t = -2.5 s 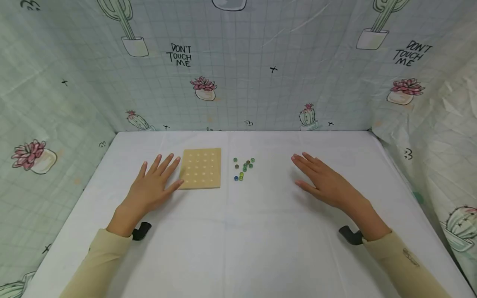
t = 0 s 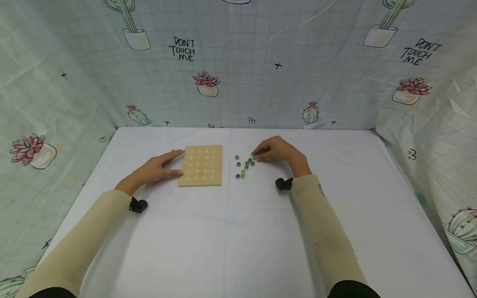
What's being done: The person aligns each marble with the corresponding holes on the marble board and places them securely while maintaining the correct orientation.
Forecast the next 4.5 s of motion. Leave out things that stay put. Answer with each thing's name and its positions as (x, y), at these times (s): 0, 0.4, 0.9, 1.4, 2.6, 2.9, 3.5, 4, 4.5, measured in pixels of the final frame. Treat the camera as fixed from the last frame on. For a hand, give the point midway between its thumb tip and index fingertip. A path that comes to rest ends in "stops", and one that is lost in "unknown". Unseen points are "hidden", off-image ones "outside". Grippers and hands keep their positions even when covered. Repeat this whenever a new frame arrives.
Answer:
green glass marble: (255, 157) (255, 157) (255, 157) (255, 158) (233, 148) (222, 147) (207, 145) (198, 146) (192, 147)
right hand: (253, 158) (254, 158) (253, 158) (253, 158) (230, 149) (221, 148) (204, 146) (195, 146) (189, 147)

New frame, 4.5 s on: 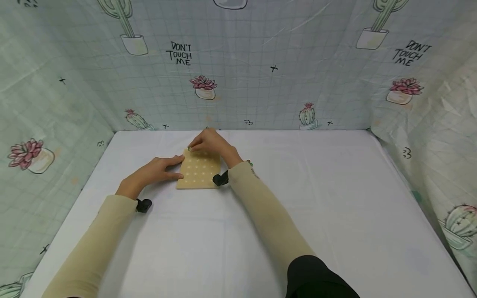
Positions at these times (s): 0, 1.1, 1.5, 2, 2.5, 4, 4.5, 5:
right hand: (187, 149) (187, 153) (192, 151) (220, 151) (241, 155) (247, 166) stops

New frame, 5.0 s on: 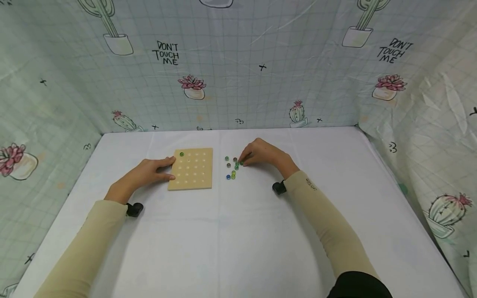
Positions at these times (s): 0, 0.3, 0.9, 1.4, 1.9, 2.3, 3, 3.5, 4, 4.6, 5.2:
green glass marble: (241, 162) (241, 163) (239, 156) (232, 155) (226, 155) (217, 156) (205, 153) (204, 153) (199, 152) (193, 152) (188, 151)
right hand: (240, 165) (240, 165) (238, 158) (231, 156) (224, 156) (216, 156) (203, 155) (202, 154) (198, 153) (191, 153) (185, 152)

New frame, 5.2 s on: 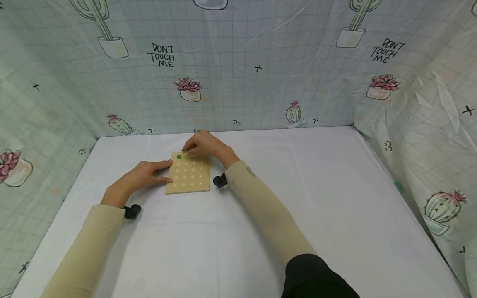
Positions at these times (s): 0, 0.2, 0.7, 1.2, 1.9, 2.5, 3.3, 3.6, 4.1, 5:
right hand: (182, 154) (182, 154) (182, 156) (182, 156) (184, 155) (209, 153) (230, 162) stops

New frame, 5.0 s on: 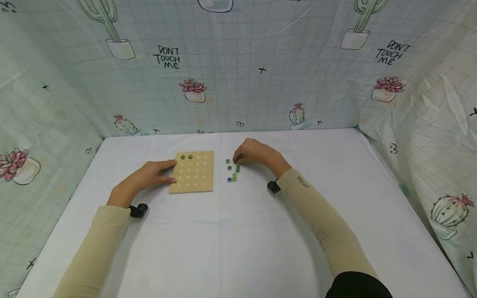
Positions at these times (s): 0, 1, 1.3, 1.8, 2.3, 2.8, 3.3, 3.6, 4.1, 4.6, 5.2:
reddish glass marble: (236, 162) (236, 160) (236, 159) (234, 158) (226, 157) (219, 158) (213, 156) (211, 156) (203, 155) (199, 156) (198, 156)
right hand: (234, 164) (234, 162) (234, 161) (232, 160) (224, 158) (217, 158) (211, 157) (208, 157) (200, 155) (196, 155) (194, 155)

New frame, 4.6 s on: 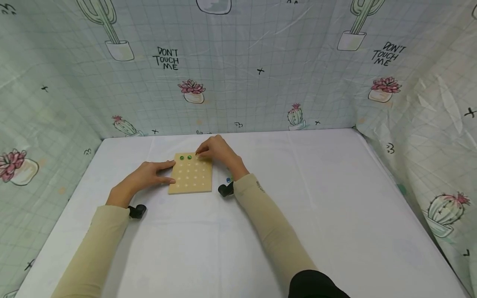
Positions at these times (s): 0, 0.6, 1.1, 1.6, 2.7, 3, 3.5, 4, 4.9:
green glass marble: (237, 167) (237, 167) (237, 167) (237, 167) (237, 167) (236, 167) (237, 166) (236, 164) (227, 159)
right hand: (195, 156) (193, 156) (197, 154) (214, 152) (237, 168) (236, 168) (235, 167) (235, 165) (226, 160)

